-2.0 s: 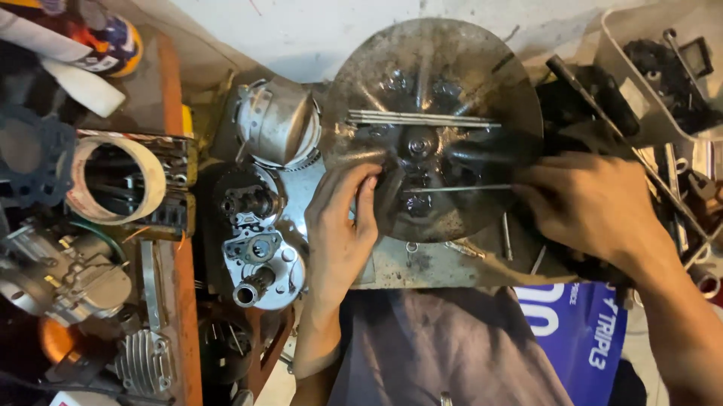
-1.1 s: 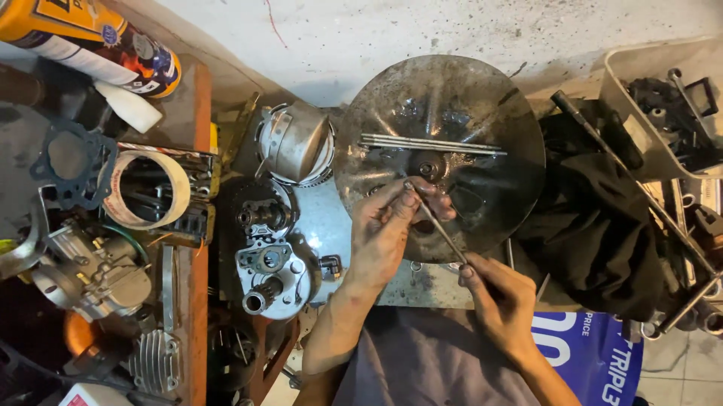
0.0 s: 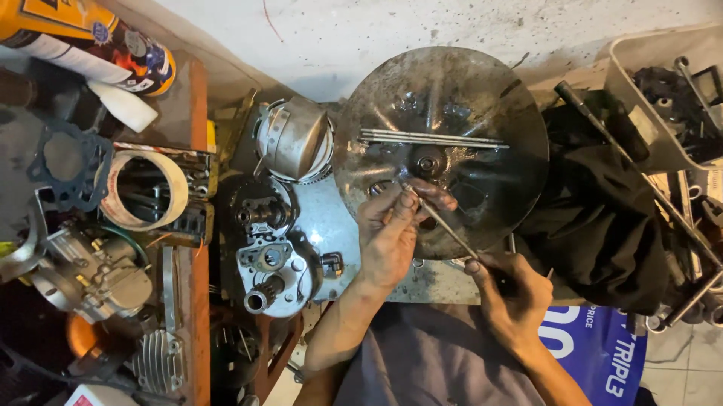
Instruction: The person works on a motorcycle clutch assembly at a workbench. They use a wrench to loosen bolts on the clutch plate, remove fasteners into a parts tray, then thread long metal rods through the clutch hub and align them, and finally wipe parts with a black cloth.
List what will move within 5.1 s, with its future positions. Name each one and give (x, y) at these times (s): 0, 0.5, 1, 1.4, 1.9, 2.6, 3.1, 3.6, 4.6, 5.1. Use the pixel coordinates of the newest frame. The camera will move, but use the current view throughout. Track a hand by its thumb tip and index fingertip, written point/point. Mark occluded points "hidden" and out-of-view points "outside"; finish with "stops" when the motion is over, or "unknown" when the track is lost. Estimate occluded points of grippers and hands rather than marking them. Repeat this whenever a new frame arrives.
long threaded steel stud rod: (445, 227) (440, 229) (438, 230) (446, 229) (457, 238) (455, 237) (446, 232) (499, 226) (547, 214) (554, 235)
left hand: (406, 198)/(427, 192) (410, 203)/(433, 196) (404, 191)/(427, 189) (419, 203)/(444, 195) (428, 212)/(435, 195) (421, 208)/(426, 195) (422, 210)/(431, 198) (400, 195)/(394, 189) (433, 207)/(432, 186) (442, 209)/(447, 189)
right hand: (475, 263)/(483, 261) (467, 268)/(474, 270) (466, 275)/(462, 279) (474, 275)/(471, 280) (479, 277)/(493, 276) (480, 272)/(491, 271) (480, 272)/(483, 270) (544, 258)/(521, 223) (591, 227)/(602, 205) (619, 255)/(617, 269)

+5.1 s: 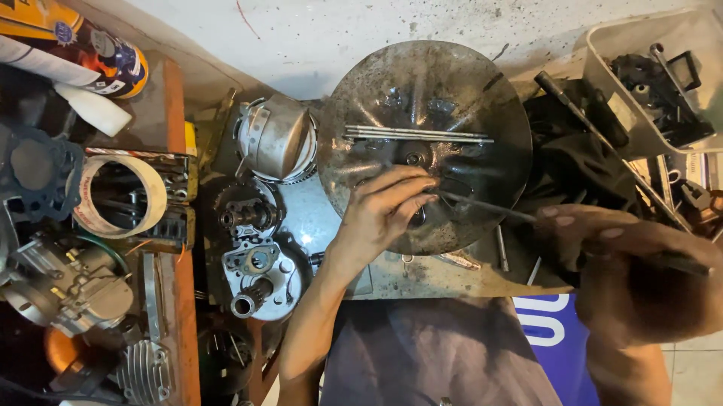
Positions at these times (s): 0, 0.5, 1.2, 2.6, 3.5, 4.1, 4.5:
long threaded steel stud rod: (537, 220) (541, 223) (542, 217) (501, 193) (501, 203) (528, 182) (518, 191)
left hand: (427, 200)/(431, 179) (428, 201)/(427, 182) (431, 205)/(432, 185) (440, 191)/(463, 176) (440, 197)/(455, 184) (434, 199)/(450, 191) (438, 194)/(446, 185)
right hand: (599, 235)/(598, 249) (594, 226)/(599, 239) (641, 241)/(642, 235) (505, 193)/(504, 181) (509, 204)/(500, 189) (543, 178)/(550, 167) (523, 190)/(524, 180)

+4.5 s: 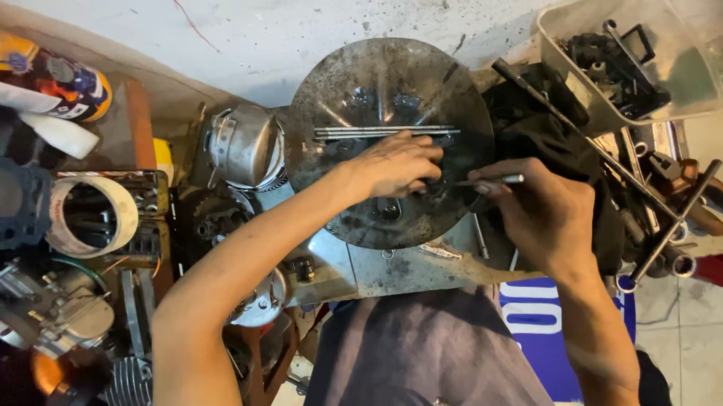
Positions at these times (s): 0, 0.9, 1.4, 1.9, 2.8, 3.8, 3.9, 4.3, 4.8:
long threaded steel stud rod: (486, 182) (540, 189) (533, 197) (555, 197) (496, 207) (512, 156) (523, 140) (449, 184) (433, 194)
left hand: (418, 190)/(425, 181) (466, 197)/(471, 179) (476, 215)/(484, 191) (453, 212)/(456, 190) (476, 220)/(479, 197) (527, 63)/(526, 22) (543, 50)/(547, 21) (395, 97)/(381, 50) (344, 146)/(341, 138)
right hand: (491, 180)/(490, 170) (632, 190)/(626, 195) (629, 198)/(617, 200) (663, 208)/(638, 216) (594, 210)/(579, 221) (496, 218)/(498, 215) (507, 215)/(502, 214) (492, 238)/(487, 236) (518, 245)/(509, 242)

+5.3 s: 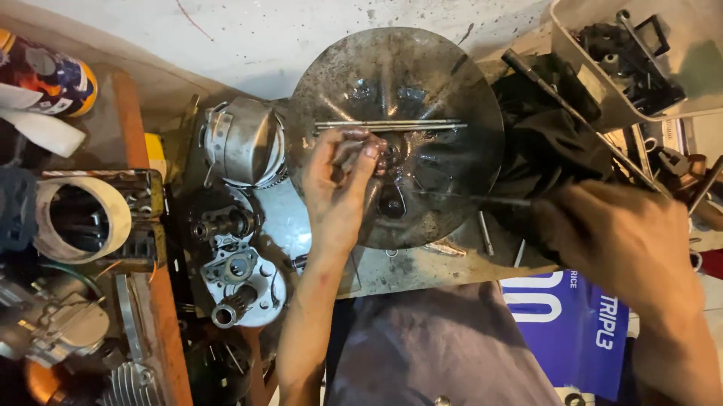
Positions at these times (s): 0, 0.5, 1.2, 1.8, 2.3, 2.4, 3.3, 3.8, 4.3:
long threaded steel stud rod: (497, 201) (486, 197) (472, 193) (453, 201) (450, 196) (438, 195) (438, 195) (518, 180) (518, 184)
left hand: (372, 150)/(363, 138) (386, 159)/(387, 139) (342, 144)/(352, 130) (379, 166)/(348, 128) (402, 184)/(360, 128) (398, 182)/(350, 130) (387, 179)/(322, 116) (416, 192)/(422, 170) (382, 168)/(401, 138)
right hand: (542, 208)/(559, 208) (550, 191)/(557, 170) (570, 231)/(561, 236) (523, 232)/(525, 234) (519, 231)/(515, 235) (511, 231)/(506, 234) (507, 232)/(502, 241) (580, 217)/(583, 231) (590, 219)/(591, 228)

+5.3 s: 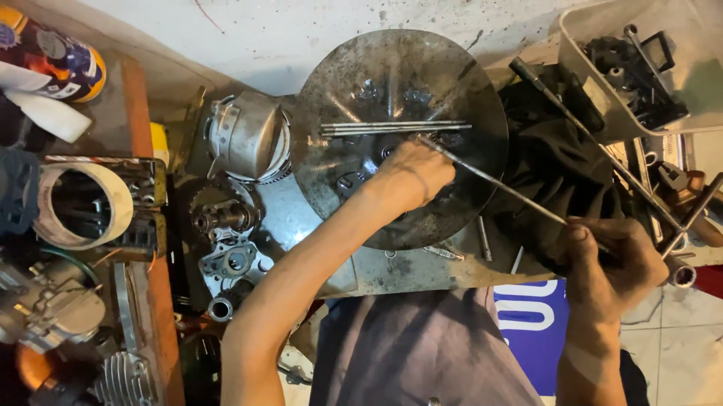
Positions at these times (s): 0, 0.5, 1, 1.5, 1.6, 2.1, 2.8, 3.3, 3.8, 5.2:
long threaded steel stud rod: (511, 192) (517, 191) (531, 206) (583, 284) (547, 262) (543, 268) (566, 257) (554, 240) (541, 223) (576, 216)
left hand: (431, 176)/(432, 179) (442, 179)/(439, 181) (406, 171)/(412, 138) (396, 170)/(397, 142) (401, 174)/(402, 146) (409, 179)/(418, 163) (422, 193)/(427, 175) (427, 188)/(427, 170) (441, 215)/(445, 192) (383, 211)/(374, 172)
right hand: (581, 225)/(581, 233) (586, 224)/(584, 234) (610, 240)/(604, 245) (649, 320)/(620, 288) (690, 350)/(624, 316) (631, 312)/(600, 286) (618, 273)/(630, 270) (599, 262)/(615, 259) (605, 234)/(603, 232) (667, 223)/(648, 229)

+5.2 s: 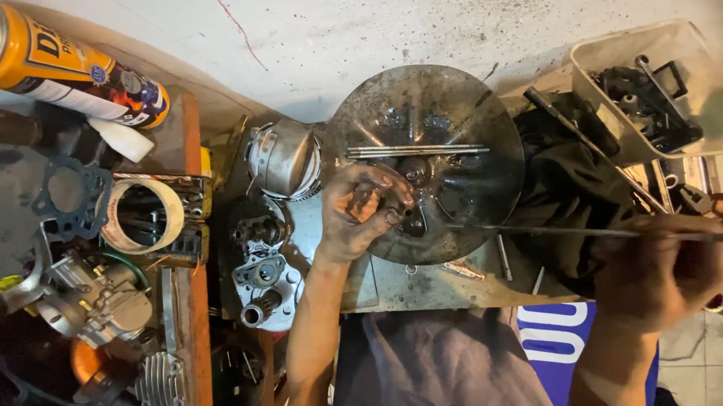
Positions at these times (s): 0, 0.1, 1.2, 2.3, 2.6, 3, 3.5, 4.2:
long threaded steel stud rod: (582, 231) (601, 233) (583, 223) (578, 229) (575, 224) (581, 219) (460, 190) (419, 145)
left hand: (394, 220)/(386, 185) (395, 215)/(390, 184) (446, 212)/(451, 206) (414, 192)/(417, 173) (413, 200)/(408, 167) (403, 186)/(402, 161) (368, 164)/(360, 144) (362, 166)/(355, 145)
right hand: (669, 237)/(652, 244) (641, 248)/(642, 246) (653, 252)/(659, 241) (686, 251)/(665, 250) (682, 247)/(669, 246) (697, 241)/(684, 236) (479, 212)/(481, 202) (466, 153)/(460, 144)

